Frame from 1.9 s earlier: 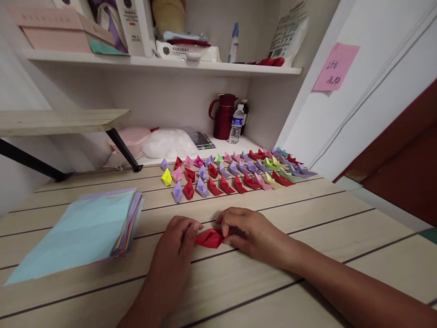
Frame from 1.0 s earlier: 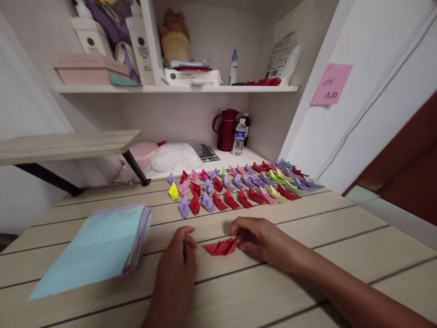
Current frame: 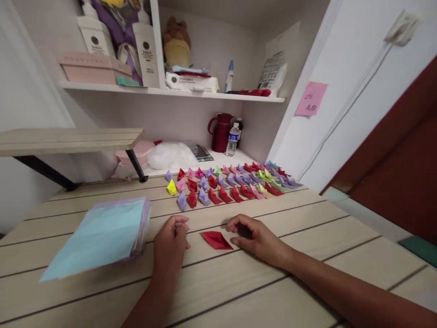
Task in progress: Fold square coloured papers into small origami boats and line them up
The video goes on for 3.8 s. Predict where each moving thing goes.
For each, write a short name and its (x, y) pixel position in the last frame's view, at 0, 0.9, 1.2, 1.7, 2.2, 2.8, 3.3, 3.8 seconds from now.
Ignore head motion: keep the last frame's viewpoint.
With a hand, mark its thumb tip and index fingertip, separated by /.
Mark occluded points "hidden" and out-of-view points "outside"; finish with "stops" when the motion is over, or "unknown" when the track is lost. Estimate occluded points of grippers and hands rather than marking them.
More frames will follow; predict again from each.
red origami boat: (216, 241) (215, 239) (214, 239) (208, 208) (163, 218) (169, 208) (167, 207) (164, 208)
left hand: (183, 229)/(187, 222) (185, 230)/(192, 225) (185, 231)/(193, 226) (211, 262)/(218, 271) (241, 278)/(239, 262) (227, 268)/(234, 276) (227, 266)/(235, 275) (223, 263)/(236, 272)
right hand: (232, 241)/(229, 231) (232, 248)/(223, 242) (234, 250)/(226, 252) (220, 217)/(219, 218) (172, 220)/(171, 225) (177, 213)/(175, 216) (174, 211)/(174, 214) (173, 205)/(178, 215)

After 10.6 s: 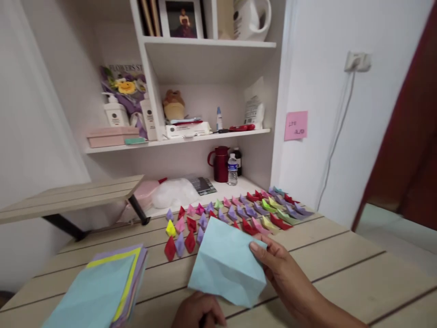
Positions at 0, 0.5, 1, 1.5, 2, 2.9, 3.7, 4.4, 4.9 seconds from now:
light blue paper sheet: (227, 261) (279, 318) outside outside outside outside outside outside outside
left hand: (212, 319)/outside (209, 302)/(219, 309) outside unknown
right hand: (251, 244)/(251, 251) outside outside outside outside/(293, 315) outside outside outside outside

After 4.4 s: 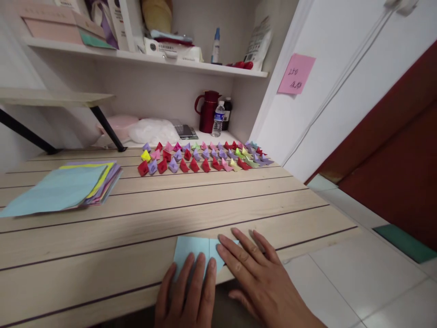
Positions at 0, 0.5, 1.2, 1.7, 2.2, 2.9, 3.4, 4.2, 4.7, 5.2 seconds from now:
light blue paper sheet: (207, 252) (234, 284) (216, 272) (214, 272) (213, 259) (210, 258) (208, 258) (207, 252) (208, 259) (196, 236)
right hand: (231, 281)/(217, 253) (245, 251)/(246, 259) (208, 240)/(192, 228) (234, 279)/(223, 282) (234, 255)/(229, 259) (217, 242)/(226, 243) (219, 241)/(226, 241) outside/(208, 269) (234, 277)/(220, 261) (217, 191)/(206, 201)

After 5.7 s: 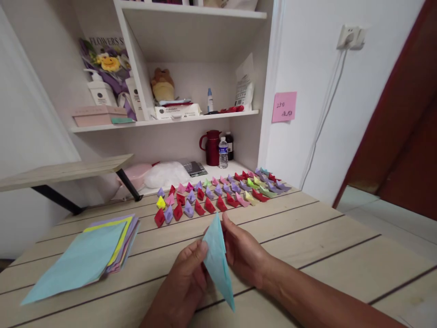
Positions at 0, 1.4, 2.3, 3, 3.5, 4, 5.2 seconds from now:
light blue paper sheet: (217, 258) (211, 250) (222, 255) (226, 288) (230, 289) (238, 292) outside
left hand: (209, 240)/(221, 236) (204, 231)/(213, 231) (214, 236)/(221, 253) (203, 236)/(203, 256) (211, 261)/(211, 264) (218, 280)/(217, 276) outside
right hand: (222, 214)/(210, 233) (215, 239)/(206, 216) (216, 249)/(208, 218) (222, 269)/(215, 261) (235, 277)/(223, 275) (243, 272)/(231, 265) outside

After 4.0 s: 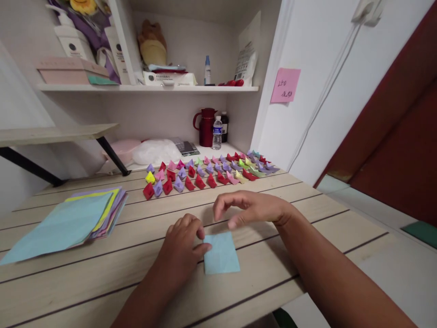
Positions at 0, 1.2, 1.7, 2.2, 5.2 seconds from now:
light blue paper sheet: (221, 253) (230, 291) (234, 312) (230, 317) outside
left hand: (203, 244)/(202, 241) outside/(221, 300) outside/(222, 311) (223, 324)/(213, 316) unknown
right hand: (227, 235)/(216, 229) (250, 305)/(228, 282) outside/(238, 294) (239, 294)/(241, 293) outside

